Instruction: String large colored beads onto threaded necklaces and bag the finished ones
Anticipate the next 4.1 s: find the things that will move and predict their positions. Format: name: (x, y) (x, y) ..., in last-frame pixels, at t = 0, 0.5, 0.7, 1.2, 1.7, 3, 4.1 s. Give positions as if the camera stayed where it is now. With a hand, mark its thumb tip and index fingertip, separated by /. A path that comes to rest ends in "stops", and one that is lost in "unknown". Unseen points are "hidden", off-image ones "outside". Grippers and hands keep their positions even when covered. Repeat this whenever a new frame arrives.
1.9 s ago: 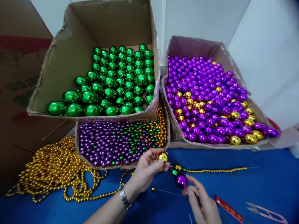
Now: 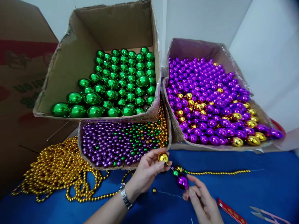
beaded necklace on thread: (178, 170) (162, 168) (163, 168) (163, 168) (163, 168) (162, 168) (165, 174)
long beading needle: (171, 168) (175, 170) (177, 168) (177, 167) (175, 167) (175, 169) (209, 161)
large gold bead: (163, 159) (171, 165) (173, 163) (173, 162) (172, 162) (170, 164) (178, 210)
small purple bead: hidden hidden hidden hidden (160, 147) (163, 155) hidden
left hand: (165, 163)/(166, 150) (159, 154)/(162, 146) (150, 142)/(152, 139) (151, 145)/(155, 147) (159, 147)/(161, 143) (163, 154)/(163, 152) (201, 205)/(204, 186)
right hand: (189, 190)/(186, 177) (192, 188)/(188, 176) (194, 187)/(190, 175) (196, 188)/(191, 175) (195, 187)/(189, 176) (191, 189)/(187, 176) (207, 182)/(198, 179)

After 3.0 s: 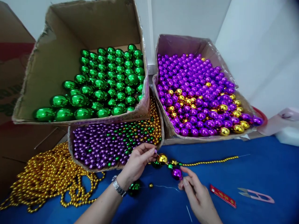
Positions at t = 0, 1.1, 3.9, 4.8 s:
beaded necklace on thread: (156, 164) (158, 169) (153, 184) (153, 185)
long beading needle: (168, 164) (197, 152) (201, 155) (172, 169)
large gold bead: (163, 159) (165, 200) stops
small purple bead: (155, 151) hidden (176, 199) (176, 199)
large green bead: hidden hidden (137, 119) (155, 151)
left hand: (155, 150)/(156, 148) (191, 192)/(194, 175) (148, 142)/(145, 110) (151, 148)/(154, 146)
right hand: (184, 179)/(180, 168) (196, 171)/(188, 170) (204, 179)/(197, 171) (189, 189)/(181, 180)

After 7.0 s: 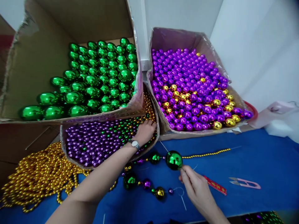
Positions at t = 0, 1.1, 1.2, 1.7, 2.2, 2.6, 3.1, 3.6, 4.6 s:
beaded necklace on thread: (147, 175) (146, 180) (147, 180) (153, 187) (150, 173) (150, 173) (151, 174) (149, 174) (152, 180)
long beading needle: (167, 151) (160, 158) (162, 160) (174, 160) (181, 154) (180, 153) (174, 150) (172, 152) (167, 159)
large green bead: (174, 160) (168, 165) (167, 166) (173, 170) (177, 175) stops
small gold bead: hidden (152, 151) (158, 156) (172, 156) hidden hidden hidden hidden hidden
large purple bead: hidden hidden hidden hidden hidden hidden (166, 127) (162, 132) (157, 146)
left hand: (153, 129)/(156, 128) (152, 150)/(152, 145) (157, 156)/(157, 150) (169, 158)/(172, 157) (181, 114)/(179, 113) (179, 119)/(179, 117) (165, 124)/(165, 122) (161, 128)/(160, 126) (158, 146)/(155, 138)
right hand: (183, 172)/(179, 175) (179, 176)/(176, 179) (178, 176)/(174, 178) (179, 170)/(173, 160) (185, 166)/(176, 165) (185, 168)/(177, 166) (185, 169)/(177, 165) (182, 170)/(175, 167) (176, 174)/(170, 172)

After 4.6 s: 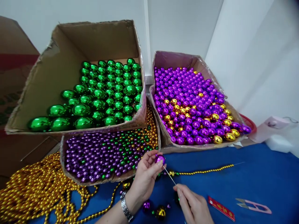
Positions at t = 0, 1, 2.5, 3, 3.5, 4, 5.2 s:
beaded necklace on thread: (154, 199) (149, 190) (151, 194) (154, 195) (154, 187) (156, 190) (154, 193)
long beading needle: (170, 175) (173, 172) (172, 175) (177, 181) (178, 159) (180, 160) (165, 165)
large purple bead: (160, 161) (169, 166) (167, 169) (174, 176) (185, 173) (188, 175) (176, 181)
small green bead: hidden hidden (156, 154) (169, 167) (180, 164) (183, 165) (169, 170)
left hand: (161, 160)/(158, 152) (145, 141)/(149, 142) (155, 152)/(157, 150) (169, 164)/(168, 156) (184, 126)/(184, 122) (179, 122)/(181, 116) (160, 151)/(156, 144)
right hand: (180, 193)/(173, 191) (183, 190)/(176, 187) (183, 191)/(176, 188) (183, 188)/(177, 190) (190, 185)/(188, 195) (194, 187)/(191, 196) (184, 194)/(180, 201)

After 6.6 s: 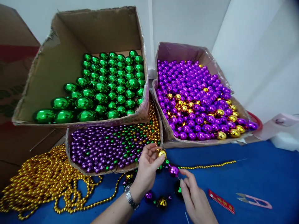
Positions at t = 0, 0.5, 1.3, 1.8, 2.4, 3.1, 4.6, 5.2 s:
beaded necklace on thread: (156, 188) (153, 184) (153, 184) (153, 184) (153, 185) (165, 196) (159, 187) (159, 181)
long beading needle: (178, 177) (172, 165) (168, 165) (168, 164) (169, 165) (199, 168) (223, 168) (277, 160)
large gold bead: (163, 203) (163, 203) (163, 203) (163, 203) (163, 203) (163, 203) (165, 193) (138, 186)
large green bead: (179, 189) (176, 185) (174, 183) (174, 183) (175, 183) (184, 190) hidden hidden
large purple bead: (174, 171) (178, 175) (176, 175) (177, 175) (177, 175) (193, 186) (200, 200) (174, 191)
small green bead: (167, 162) (173, 166) (169, 166) (170, 166) (170, 166) hidden hidden (183, 190)
large gold bead: (162, 154) (168, 159) (163, 160) (163, 159) (163, 160) (192, 180) (207, 190) (191, 189)
small purple bead: hidden hidden (153, 145) (153, 146) (157, 151) hidden hidden (200, 188)
left hand: (163, 156)/(156, 146) (156, 150)/(157, 143) (152, 144)/(154, 141) (152, 145)/(153, 142) (156, 149)/(156, 146) (196, 168)/(196, 171) (193, 213)/(191, 200) (157, 200)/(165, 194)
right hand: (183, 183)/(179, 172) (184, 181)/(181, 167) (184, 181)/(182, 168) (186, 182)/(183, 168) (185, 182)/(181, 169) (204, 186)/(198, 173) (221, 175)/(213, 171) (269, 169)/(261, 169)

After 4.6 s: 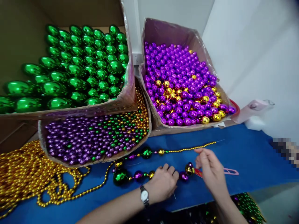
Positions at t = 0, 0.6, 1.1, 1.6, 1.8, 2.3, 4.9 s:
beaded necklace on thread: (147, 171) (147, 166) (143, 172) (144, 169) (145, 170) (145, 173) (125, 177)
long beading needle: (204, 148) (246, 137) (219, 144) (214, 129) (215, 129) (233, 134) (203, 139)
large gold bead: (152, 175) (126, 173) (127, 183) stops
large green bead: hidden hidden (144, 177) (144, 177) (144, 177) (144, 177) (112, 191)
large purple bead: (184, 177) (161, 173) hidden hidden hidden hidden hidden
large gold bead: (190, 169) (176, 169) hidden hidden hidden hidden (152, 182)
small purple bead: hidden (184, 167) (180, 168) hidden hidden hidden (158, 181)
left hand: (177, 188)/(176, 178) (146, 182)/(153, 176) (183, 175)/(185, 161) (198, 165)/(199, 158) (192, 157)/(193, 160) (193, 172)/(193, 175) (145, 199)/(153, 183)
right hand: (201, 154)/(195, 152) (239, 146)/(234, 146) (220, 150)/(211, 147) (211, 150)/(201, 147) (212, 151)/(202, 148) (218, 156)/(211, 151) (203, 158)/(199, 154)

